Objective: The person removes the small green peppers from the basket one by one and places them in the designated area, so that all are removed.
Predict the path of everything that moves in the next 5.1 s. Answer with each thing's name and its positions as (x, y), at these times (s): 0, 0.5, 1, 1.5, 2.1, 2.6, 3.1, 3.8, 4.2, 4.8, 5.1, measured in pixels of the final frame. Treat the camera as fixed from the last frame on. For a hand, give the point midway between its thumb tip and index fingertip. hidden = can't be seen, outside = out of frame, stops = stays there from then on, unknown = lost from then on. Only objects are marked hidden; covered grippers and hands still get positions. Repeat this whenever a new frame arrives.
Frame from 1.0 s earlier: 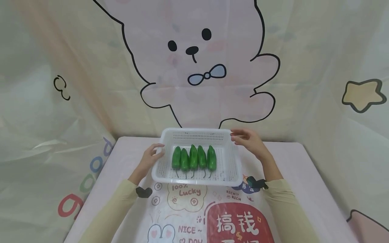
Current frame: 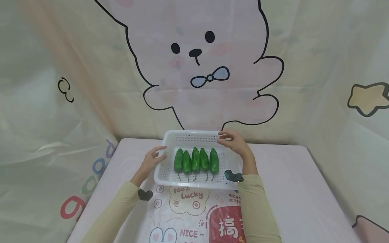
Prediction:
small green pepper: (214, 161) (214, 161) (214, 161) (214, 161) (214, 162) (214, 161) (214, 159) (212, 154) (209, 149) (207, 149) (210, 149)
right hand: (221, 138) (216, 140) (212, 144) (213, 146) (212, 152) (213, 152) (214, 149) (212, 144) (211, 138) stops

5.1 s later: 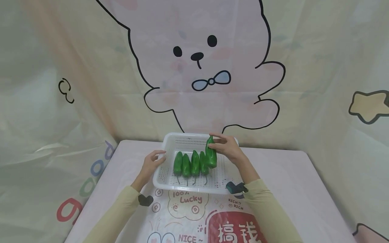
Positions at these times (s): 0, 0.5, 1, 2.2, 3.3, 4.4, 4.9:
small green pepper: (211, 153) (218, 154) (228, 157) (256, 157) (254, 166) (250, 165) (251, 166)
right hand: (212, 141) (220, 141) (230, 144) (259, 144) (256, 153) (251, 155) (252, 155)

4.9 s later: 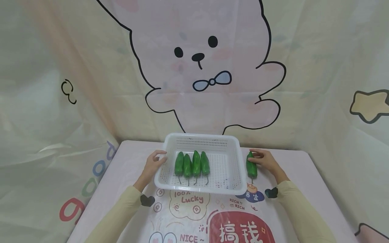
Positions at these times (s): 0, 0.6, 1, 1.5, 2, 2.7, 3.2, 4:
right hand: (253, 155) (255, 155) (261, 155) (265, 154) (264, 154) (256, 150) (245, 147) (226, 140)

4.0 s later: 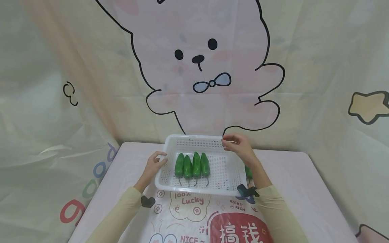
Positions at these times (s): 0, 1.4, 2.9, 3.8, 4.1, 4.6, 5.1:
small green pepper: (205, 165) (205, 165) (206, 165) (205, 163) (205, 161) (202, 156) (200, 150)
right hand: (226, 141) (210, 144) (204, 159) (205, 157) (205, 154) (204, 149) (204, 142)

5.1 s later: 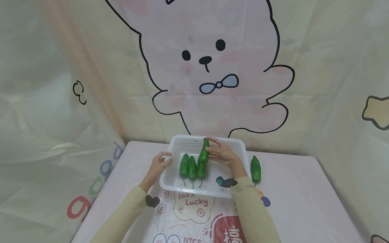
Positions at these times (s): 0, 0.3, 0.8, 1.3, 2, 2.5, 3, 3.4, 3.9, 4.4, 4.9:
small green pepper: (205, 151) (205, 149) (208, 146) (219, 147) (239, 153) (252, 154) (263, 158) (269, 160) (271, 164) (270, 167) (269, 169)
right hand: (209, 144) (209, 142) (213, 138) (224, 138) (243, 143) (258, 146) (268, 150) (275, 153) (276, 157) (275, 160) (272, 161)

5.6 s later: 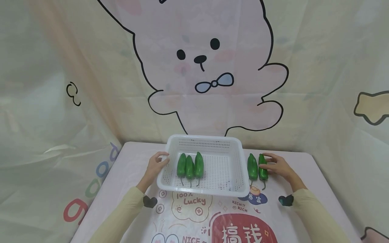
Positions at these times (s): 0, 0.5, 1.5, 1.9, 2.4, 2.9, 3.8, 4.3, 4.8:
right hand: (265, 160) (265, 162) (276, 160) (270, 158) (256, 154) (246, 147) (226, 137) (217, 138) (211, 140)

